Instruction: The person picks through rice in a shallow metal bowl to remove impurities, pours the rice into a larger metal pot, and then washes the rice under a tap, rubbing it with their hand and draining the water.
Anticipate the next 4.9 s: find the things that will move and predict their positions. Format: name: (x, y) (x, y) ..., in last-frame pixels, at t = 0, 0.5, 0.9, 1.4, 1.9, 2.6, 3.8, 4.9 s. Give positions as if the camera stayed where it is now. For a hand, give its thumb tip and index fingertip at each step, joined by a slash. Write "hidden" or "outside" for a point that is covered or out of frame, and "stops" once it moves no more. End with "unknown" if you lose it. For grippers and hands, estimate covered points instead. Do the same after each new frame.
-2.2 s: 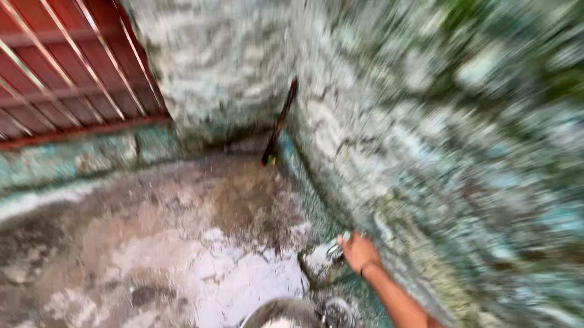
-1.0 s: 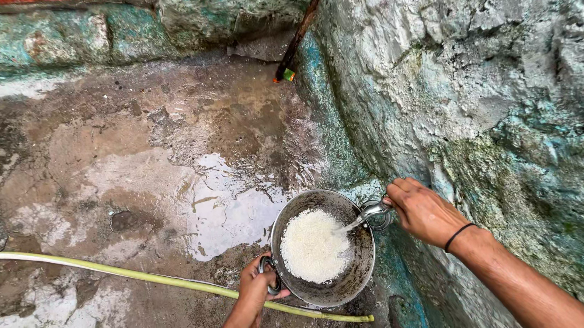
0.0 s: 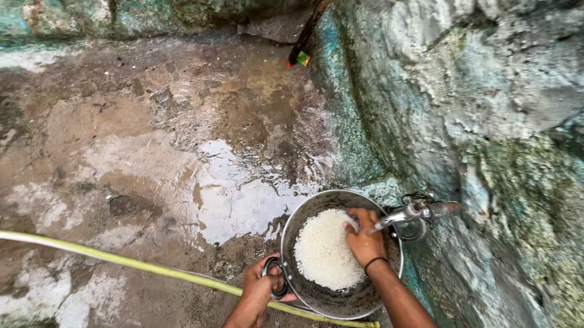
metal pot with ring handles: (341, 254) (335, 243) (330, 236) (335, 228) (334, 229) (334, 229) (327, 226) (323, 225)
white rice: (328, 249) (324, 238) (319, 235) (328, 226) (328, 225) (327, 226) (317, 220) (318, 218)
left hand: (279, 278)/(279, 255) (278, 275)/(278, 250) (278, 266)/(280, 244) (281, 262)/(280, 238) (280, 258)/(283, 234) (279, 265)/(280, 236) (273, 258)/(274, 233) (277, 253)/(276, 232)
right hand: (341, 227)/(342, 214) (334, 251)/(328, 233) (309, 242)/(311, 223) (332, 206)/(344, 221) (324, 259)/(316, 249) (335, 218)/(330, 216) (322, 206)/(318, 201) (341, 203)/(333, 203)

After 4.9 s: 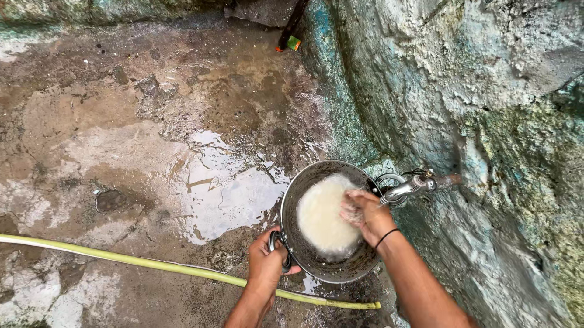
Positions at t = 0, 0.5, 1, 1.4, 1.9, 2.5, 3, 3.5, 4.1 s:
metal pot with ring handles: (334, 222) (337, 228) (341, 225) (345, 238) (338, 215) (330, 219) (332, 220) (337, 224) (339, 228)
white rice: (328, 215) (332, 223) (336, 218) (334, 230) (334, 211) (323, 215) (331, 215) stops
left hand: (286, 250)/(285, 229) (287, 256)/(286, 233) (286, 258)/(289, 230) (282, 262)/(283, 238) (282, 251)/(282, 227) stops
right hand: (352, 200)/(343, 200) (356, 197)/(348, 191) (362, 190)/(352, 188) (356, 204)/(346, 197) (327, 250)/(313, 233) (360, 216)/(356, 207) (333, 230)/(328, 229) (362, 182)/(354, 187) (404, 221)/(420, 214)

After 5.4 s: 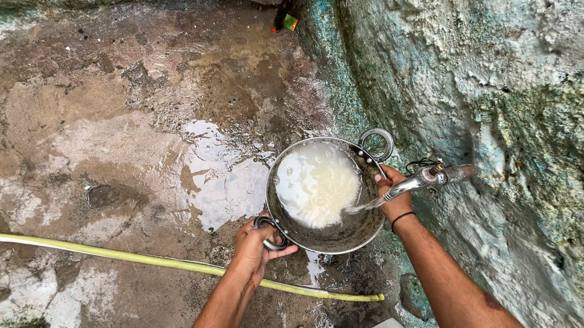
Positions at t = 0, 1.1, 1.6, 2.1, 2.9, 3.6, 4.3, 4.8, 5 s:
left hand: (273, 233)/(275, 221) (272, 232)/(273, 221) (272, 234)/(270, 226) (272, 233)/(272, 227) (271, 229)/(272, 227) (269, 226)/(270, 225) (268, 227)/(268, 227) (266, 232)/(264, 234) (266, 237)/(264, 234)

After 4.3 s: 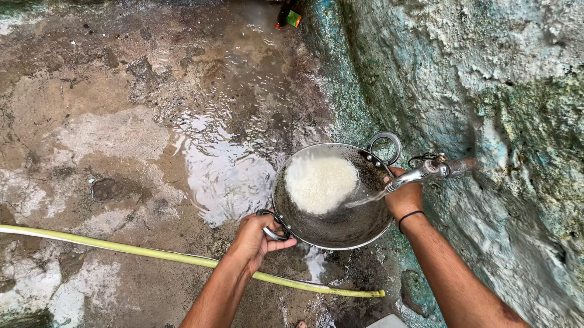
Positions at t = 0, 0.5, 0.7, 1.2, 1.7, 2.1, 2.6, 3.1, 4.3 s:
metal pot with ring handles: (334, 196) (331, 199) (331, 200) (329, 202) (328, 201) (334, 208) (339, 216) (337, 211) (334, 207)
white rice: (321, 184) (319, 185) (319, 184) (316, 185) (314, 182) (323, 194) (323, 200) (327, 201) (320, 202)
left hand: (274, 224)/(273, 223) (272, 229)/(269, 230) (271, 234)/(269, 231) (270, 237)/(268, 232) (270, 242)/(270, 216) (274, 244)/(274, 219) (281, 246)/(284, 223) (275, 244)/(280, 219) (276, 240)/(281, 215)
right hand: (385, 181)/(388, 170) (383, 181)/(386, 170) (383, 182)/(387, 172) (390, 187)/(385, 179) (382, 192)/(386, 180) (388, 200)/(391, 187) (330, 189)/(343, 171) (319, 210)/(321, 197) (323, 183)/(327, 173)

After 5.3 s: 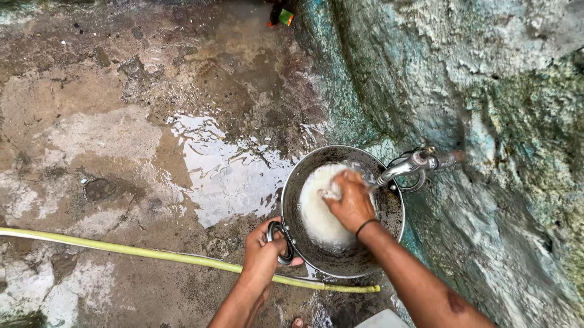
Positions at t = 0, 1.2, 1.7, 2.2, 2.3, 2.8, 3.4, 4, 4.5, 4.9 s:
right hand: (329, 198)/(335, 186) (329, 202)/(328, 181) (332, 243)/(316, 225) (329, 204)/(334, 190) (324, 202)/(326, 179) (327, 236)/(317, 216) (350, 204)/(350, 190) (327, 231)/(318, 210) (344, 174)/(339, 196) (341, 176)/(336, 183)

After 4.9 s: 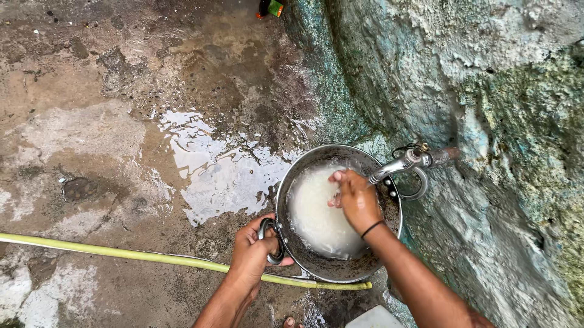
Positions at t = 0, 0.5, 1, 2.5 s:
right hand: (338, 178)/(333, 185) (312, 223)/(314, 202) (340, 214)/(334, 204) (328, 197)/(332, 182)

